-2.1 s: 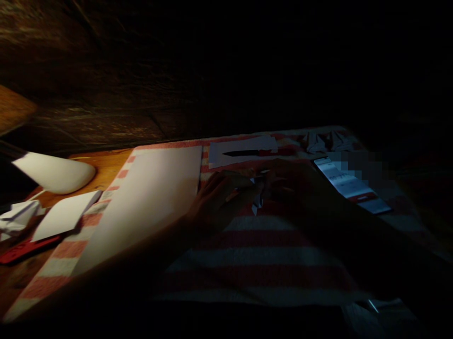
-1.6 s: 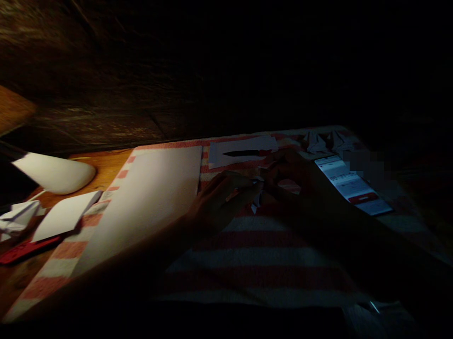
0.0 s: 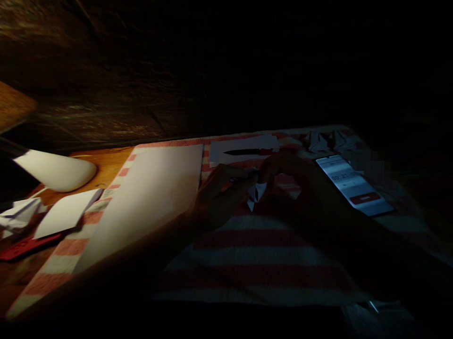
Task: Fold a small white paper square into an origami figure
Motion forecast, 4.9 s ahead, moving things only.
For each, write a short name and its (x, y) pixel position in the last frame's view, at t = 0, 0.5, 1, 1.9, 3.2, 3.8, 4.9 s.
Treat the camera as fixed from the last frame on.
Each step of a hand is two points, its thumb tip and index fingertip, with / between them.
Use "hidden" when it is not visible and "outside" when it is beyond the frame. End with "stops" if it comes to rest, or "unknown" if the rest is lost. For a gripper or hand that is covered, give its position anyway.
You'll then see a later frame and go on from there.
left hand: (249, 185)/(258, 178) (244, 188)/(257, 180) (241, 189)/(257, 178) stops
right hand: (267, 192)/(263, 183) (266, 193)/(258, 184) (265, 196)/(255, 189) (261, 202)/(253, 193) (265, 201)/(256, 195) (266, 195)/(260, 189) (265, 205)/(258, 200)

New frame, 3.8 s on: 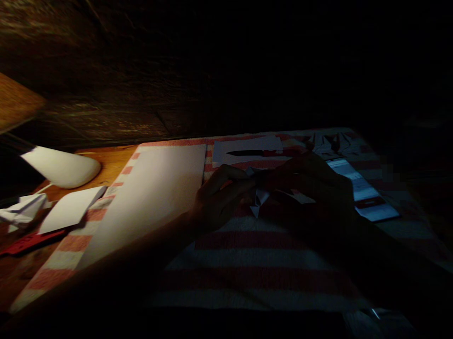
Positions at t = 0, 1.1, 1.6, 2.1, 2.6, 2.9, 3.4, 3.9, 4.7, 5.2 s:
white paper origami figure: (258, 196) (257, 198) (257, 198) (265, 181) (269, 176) (263, 179) (265, 188) (258, 198) stops
left hand: (244, 190)/(258, 183) (243, 191)/(258, 184) (244, 191)/(256, 186) (243, 192)/(262, 186) (249, 186)/(242, 169) (257, 196)/(244, 163) (256, 197)/(249, 173) (259, 197)/(249, 186) (257, 196)/(261, 184) (256, 193)/(256, 180)
right hand: (270, 197)/(265, 191) (269, 207)/(262, 202) (268, 209)/(261, 204) (264, 187)/(268, 176) (265, 195)/(273, 156) (257, 197)/(264, 171) (269, 185)/(255, 179) (265, 187)/(267, 195) (267, 190)/(270, 197) (263, 194)/(265, 194)

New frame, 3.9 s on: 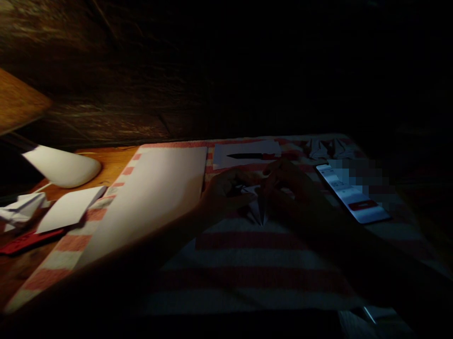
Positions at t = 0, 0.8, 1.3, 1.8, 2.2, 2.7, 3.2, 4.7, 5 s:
left hand: (258, 199)/(249, 188) (256, 198)/(260, 186) (255, 194)/(256, 182) (255, 194)/(258, 181) (256, 194)/(256, 182) (256, 195)/(257, 183) (254, 194)/(255, 181) (251, 187)/(253, 178) (255, 193)/(257, 182)
right hand: (264, 189)/(266, 197) (267, 192)/(269, 198) (263, 195)/(264, 195) (265, 191)/(267, 202) (262, 193)/(266, 180) (257, 194)/(264, 182) (262, 196)/(262, 179) (264, 189)/(262, 185) (263, 189)/(267, 193)

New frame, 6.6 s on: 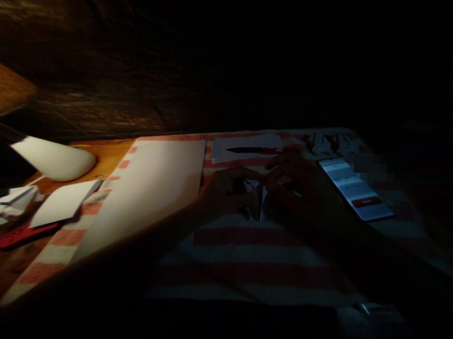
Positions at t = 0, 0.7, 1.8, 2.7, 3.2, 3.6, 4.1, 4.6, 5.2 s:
left hand: (261, 200)/(263, 180) (257, 193)/(262, 178) (255, 190)/(258, 174) (254, 189)/(256, 174) (254, 190)/(256, 174) (255, 190)/(257, 175) (254, 187)/(255, 173) (256, 190)/(257, 174) (258, 191)/(259, 175)
right hand: (271, 184)/(266, 187) (274, 187)/(269, 185) (267, 184)/(272, 180) (267, 184)/(272, 180) (267, 184)/(272, 179) (267, 185)/(271, 179) (263, 178)/(271, 169) (261, 191)/(264, 174) (260, 189)/(266, 171)

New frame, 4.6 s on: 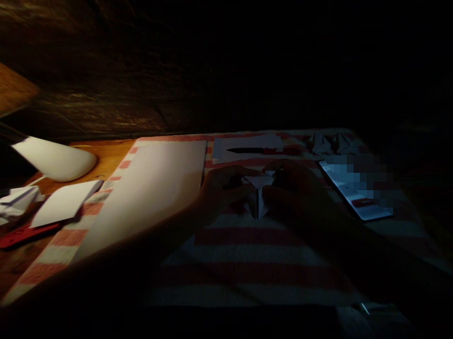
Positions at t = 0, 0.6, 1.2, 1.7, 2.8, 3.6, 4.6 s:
white paper origami figure: (258, 191) (259, 191) (261, 181) (257, 189) (257, 189) (265, 173) (259, 171)
left hand: (256, 190)/(257, 174) (259, 191)/(259, 176) (257, 180)/(251, 181) (261, 193)/(255, 190) (258, 180)/(250, 192) (263, 187)/(259, 181) (255, 178)/(246, 180)
right hand: (262, 191)/(265, 174) (261, 189)/(266, 172) (264, 182)/(272, 172) (257, 187)/(260, 186) (260, 182)/(266, 182) (269, 173)/(278, 177) (264, 179)/(272, 182)

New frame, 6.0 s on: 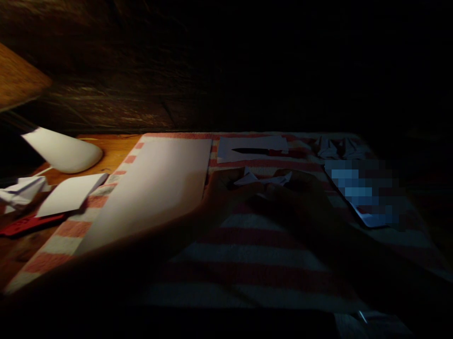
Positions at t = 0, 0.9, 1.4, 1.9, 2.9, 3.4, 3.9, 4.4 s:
white paper origami figure: (264, 183) (261, 191) (257, 186) (259, 184) (257, 181) (252, 182) (262, 184) (263, 179)
left hand: (265, 186)/(261, 186) (260, 180)/(262, 185) (262, 178)/(253, 184) (265, 185)/(260, 185) (265, 184)/(256, 183) (263, 186)/(256, 187) (258, 181)/(254, 180) (257, 180)/(248, 169)
right hand: (264, 189)/(272, 191) (270, 179)/(273, 185) (265, 183)/(270, 188) (265, 184)/(276, 192) (266, 182)/(277, 192) (256, 199)/(262, 198) (267, 186)/(272, 184) (270, 180)/(276, 180)

